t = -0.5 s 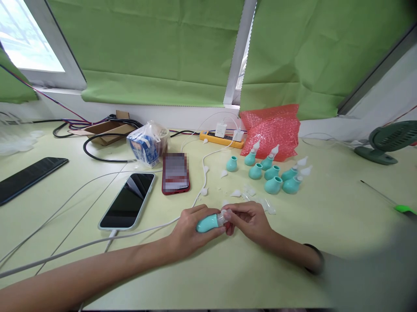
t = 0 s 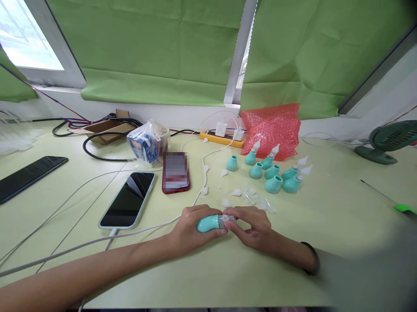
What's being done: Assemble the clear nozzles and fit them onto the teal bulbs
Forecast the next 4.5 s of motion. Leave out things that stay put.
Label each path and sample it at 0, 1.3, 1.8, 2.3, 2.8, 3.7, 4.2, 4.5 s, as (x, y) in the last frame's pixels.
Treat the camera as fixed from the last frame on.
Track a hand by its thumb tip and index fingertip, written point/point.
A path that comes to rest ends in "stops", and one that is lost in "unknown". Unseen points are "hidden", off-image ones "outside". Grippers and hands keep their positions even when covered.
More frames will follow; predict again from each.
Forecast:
teal bulb: (208, 224) (203, 213) (201, 213) (200, 211) (199, 212) (197, 208) (201, 209) (203, 214)
clear nozzle tube: (226, 220) (221, 208) (218, 208) (217, 206) (217, 206) (214, 202) (218, 206) (220, 213)
translucent nozzle tip: (237, 192) hidden (228, 203) (230, 202) (229, 204) (225, 200) (230, 203) (232, 213)
left hand: (227, 232)/(224, 218) (221, 216)/(219, 212) (219, 215)/(218, 212) (219, 214)/(217, 211) (218, 214)/(216, 216) (215, 207)/(213, 216) (219, 212)/(217, 220) (221, 218)/(220, 224)
right hand: (228, 222)/(222, 217) (233, 192)/(231, 194) (235, 202)/(235, 200) (236, 209)/(234, 201) (235, 212)/(242, 206) (229, 202)/(241, 207) (232, 211)/(225, 200) (238, 223)/(229, 213)

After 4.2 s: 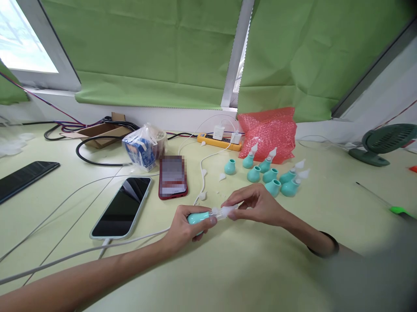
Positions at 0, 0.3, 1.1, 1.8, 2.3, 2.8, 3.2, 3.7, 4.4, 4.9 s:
teal bulb: (198, 218) (201, 222) (201, 222) (202, 229) (244, 179) stops
clear nozzle tube: (216, 213) (218, 220) (217, 218) (215, 219) (248, 170) stops
translucent nozzle tip: (228, 211) (230, 221) (228, 216) (224, 214) (252, 164) stops
left hand: (217, 219)/(215, 228) (220, 226)/(219, 233) (221, 226)/(216, 234) (223, 229)/(219, 235) (213, 217)/(217, 219) (203, 208)/(207, 200) (204, 212)/(210, 197) (214, 215)/(217, 209) (215, 214)/(215, 217) (214, 211)/(216, 213)
right hand: (230, 219)/(223, 207) (237, 231)/(228, 221) (230, 229)/(227, 219) (223, 216)/(224, 215) (252, 161)/(253, 166) (235, 193)/(231, 182) (220, 208)/(214, 200) (221, 212)/(218, 212) (246, 191)/(252, 191) (245, 195)/(242, 194)

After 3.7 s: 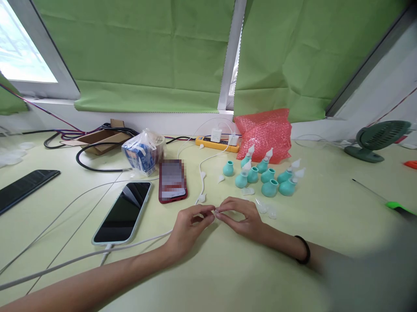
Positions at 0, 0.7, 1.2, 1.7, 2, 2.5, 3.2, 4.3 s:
clear nozzle tube: (248, 191) (248, 191) (246, 194) (218, 214) (218, 217) stops
left hand: (214, 216)/(217, 211) (215, 215)/(214, 218) (213, 213)/(216, 214) (211, 215)/(216, 212) (212, 214)/(216, 213) (214, 216)/(216, 214) (209, 221)/(219, 210) (209, 228)/(221, 209)
right hand: (220, 214)/(217, 213) (244, 192)/(250, 191) (244, 196)/(240, 195) (220, 220)/(213, 212) (218, 222)/(213, 215) (219, 225)/(215, 215) (219, 220)/(218, 216) (222, 215)/(220, 214)

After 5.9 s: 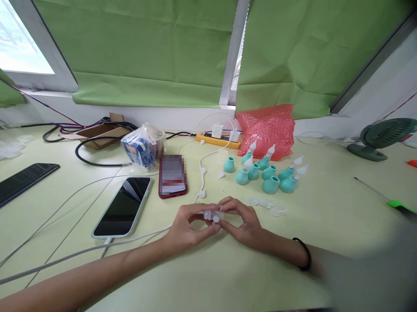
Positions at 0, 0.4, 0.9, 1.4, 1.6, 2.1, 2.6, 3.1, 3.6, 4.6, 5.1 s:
teal bulb: (229, 166) (229, 166) (229, 166) (227, 167) (213, 160) (214, 226) (221, 233) (206, 214) (203, 222) (201, 221) (197, 212)
clear nozzle tube: (212, 216) (205, 212) (203, 206) (200, 200) (199, 199) (217, 208) (224, 203) (233, 208) (227, 217) (224, 216) (218, 208)
translucent nozzle tip: hidden (227, 206) (227, 206) (227, 206) (227, 206) hidden hidden hidden hidden hidden (231, 199)
left hand: (219, 228)/(221, 211) (216, 216)/(215, 210) (211, 209)/(209, 199) (205, 204)/(202, 191) (202, 204)/(200, 188) (210, 217)/(214, 207) (225, 243)/(217, 197) (213, 218)/(209, 208) (218, 228)/(217, 212) (217, 226)/(215, 214) (213, 215)/(210, 205)
right hand: (219, 223)/(220, 214) (220, 217)/(217, 201) (231, 163)/(232, 152) (230, 159)/(230, 161) (220, 165)/(222, 168) (213, 221)/(213, 204) (220, 208)/(226, 200) (232, 219)/(229, 209) (227, 224)/(222, 216) (228, 208)/(222, 194) (235, 204)/(229, 201)

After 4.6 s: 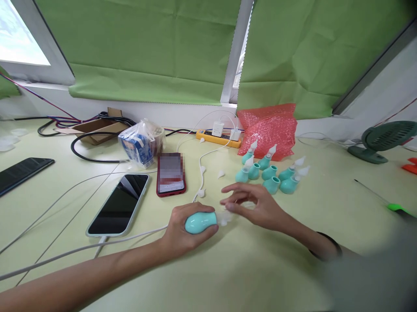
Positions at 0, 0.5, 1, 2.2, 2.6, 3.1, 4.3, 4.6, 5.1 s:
teal bulb: (199, 222) (195, 212) (196, 216) (197, 224) (200, 221) (200, 223) (226, 155) (220, 160) (220, 161)
clear nozzle tube: (223, 218) (216, 209) (219, 213) (219, 220) (221, 214) (219, 215) (236, 145) (223, 151) (223, 152)
translucent nozzle tip: hidden (231, 199) (230, 209) (229, 216) (232, 206) (230, 211) (244, 138) (225, 145) (225, 146)
left hand: (215, 227)/(214, 215) (211, 216)/(209, 205) (213, 220)/(210, 211) (215, 228)/(214, 215) (213, 226)/(214, 209) (210, 224)/(213, 215) (205, 217)/(210, 199) (205, 227)/(217, 227) (203, 222)/(216, 222)
right hand: (227, 210)/(222, 195) (235, 205)/(229, 202) (235, 216)/(225, 212) (233, 225)/(226, 218) (232, 217)/(222, 204) (232, 218)/(226, 209) (237, 142)/(237, 142) (223, 142)/(225, 143) (220, 183)/(217, 181)

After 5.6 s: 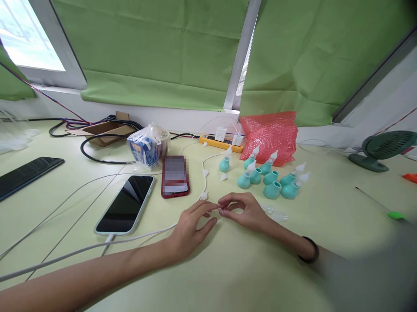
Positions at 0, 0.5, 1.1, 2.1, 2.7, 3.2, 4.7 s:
clear nozzle tube: (252, 206) (252, 206) (252, 206) (223, 212) (219, 214) stops
left hand: (214, 219)/(221, 210) (215, 218)/(218, 217) (214, 217)/(218, 215) (213, 216)/(217, 214) (215, 215)/(220, 209) (215, 221)/(222, 209) (220, 225)/(223, 207)
right hand: (221, 210)/(218, 206) (247, 207)/(244, 202) (239, 211)/(227, 192) (226, 219)/(216, 211) (218, 218)/(214, 213) (221, 214)/(222, 212) (223, 210)/(226, 212)

